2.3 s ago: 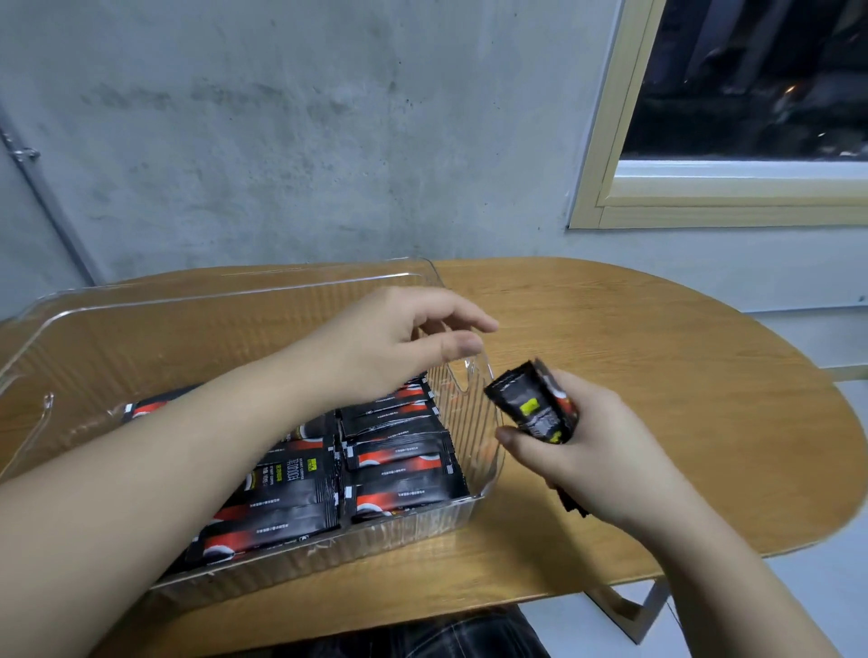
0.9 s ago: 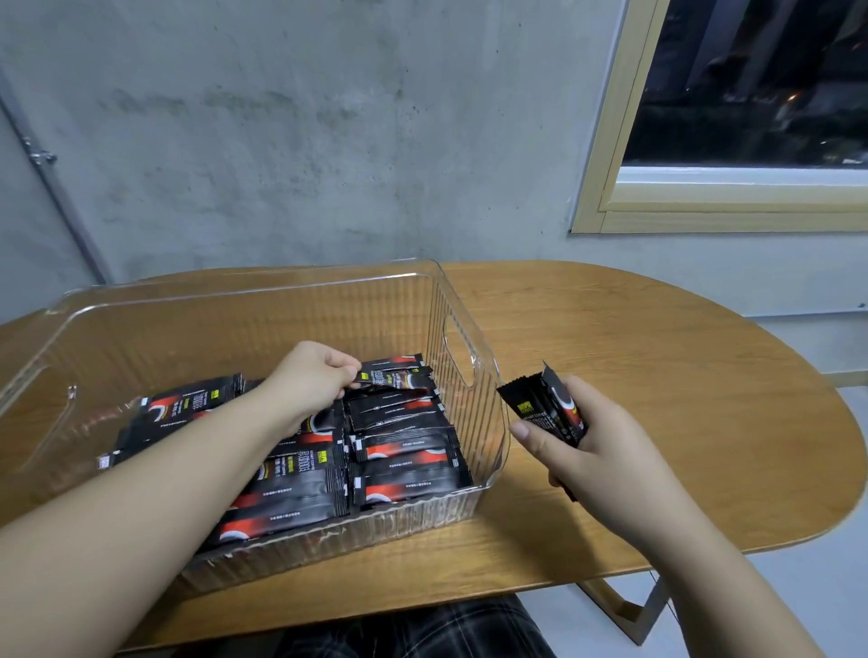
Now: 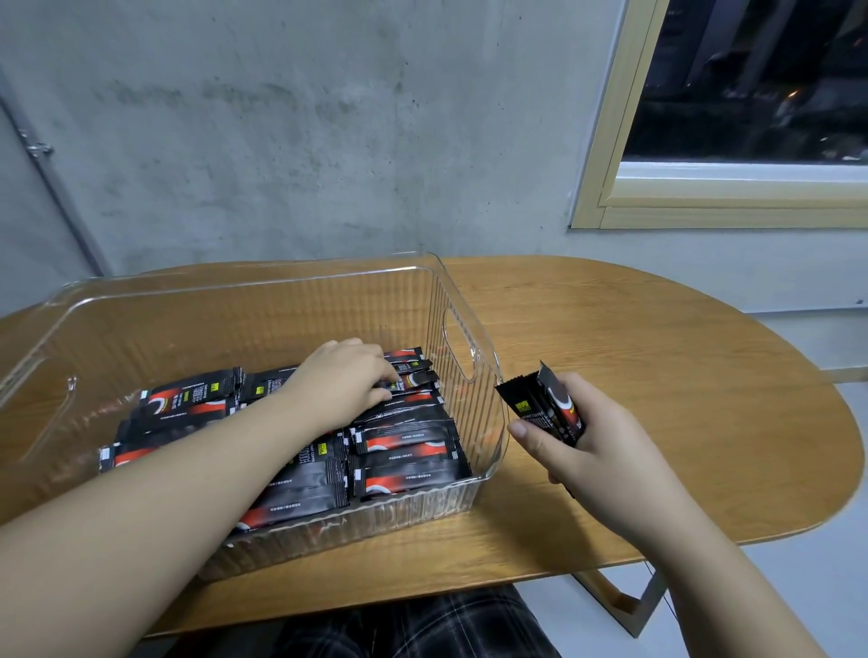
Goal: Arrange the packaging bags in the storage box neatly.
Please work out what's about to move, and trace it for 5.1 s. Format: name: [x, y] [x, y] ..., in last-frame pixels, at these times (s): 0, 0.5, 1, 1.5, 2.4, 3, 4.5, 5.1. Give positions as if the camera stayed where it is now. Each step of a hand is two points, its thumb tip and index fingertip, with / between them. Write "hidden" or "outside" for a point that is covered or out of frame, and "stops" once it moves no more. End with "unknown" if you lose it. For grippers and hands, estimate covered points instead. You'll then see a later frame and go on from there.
bunch of black and red sachets: [547, 410] [548, 411] [536, 417] [521, 420] [537, 423] [527, 433] [541, 431] [548, 427]
black and red coffee sachet: hidden hidden [511, 420] [462, 442] [401, 430] [408, 453] stops
black and red coffee sachet: hidden hidden hidden hidden [509, 415] [499, 429] [412, 420] [410, 431]
left hand: [397, 388]/[404, 368] [397, 385]/[402, 377] [462, 352]/[472, 345] [443, 410]/[453, 407] [373, 421]/[376, 427] [399, 441]/[400, 434] [379, 427]/[390, 422] [387, 423]/[401, 418]
right hand: [505, 428]/[520, 411] [508, 428]/[525, 412] [496, 438]/[527, 434] [478, 443]/[517, 439] [500, 440]/[523, 435] [493, 456]/[521, 451] [512, 444]/[534, 437] [518, 437]/[537, 434]

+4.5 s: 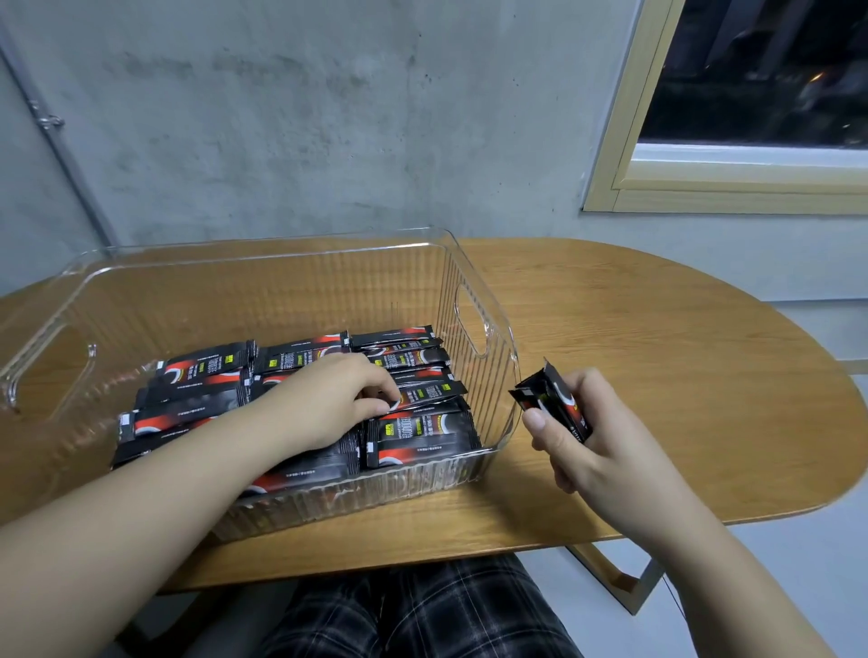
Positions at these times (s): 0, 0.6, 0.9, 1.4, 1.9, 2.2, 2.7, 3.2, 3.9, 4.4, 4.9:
bunch of black and red sachets: [555, 403] [561, 400] [531, 415] [539, 408] [599, 396] [598, 399] [594, 400] [581, 385] [569, 346] hidden hidden
black and red coffee sachet: hidden hidden [512, 414] [471, 393] [407, 367] [402, 368] [388, 368] [410, 379] [406, 371] stops
black and red coffee sachet: hidden hidden hidden hidden hidden hidden hidden hidden [528, 341] [395, 340] [403, 352]
black and red coffee sachet: hidden hidden hidden hidden hidden hidden hidden hidden [566, 339] [548, 265] [510, 292]
left hand: [390, 400]/[402, 396] [398, 396]/[412, 392] [477, 404]/[486, 381] [435, 367]/[445, 371] [365, 360]/[365, 359] [359, 363]/[362, 362] [349, 355]/[357, 355] [363, 369]/[370, 371] [430, 317]/[445, 311] [361, 336]/[362, 341] [374, 338]/[367, 344]
right hand: [526, 414]/[546, 410] [531, 409]/[550, 407] [490, 428]/[521, 429] [488, 415]/[492, 410] [549, 399]/[552, 407] [549, 401]/[553, 409] [546, 396]/[569, 393] [561, 390]/[570, 399] [530, 353]/[545, 362] [531, 263]/[527, 288] [519, 299]/[518, 309]

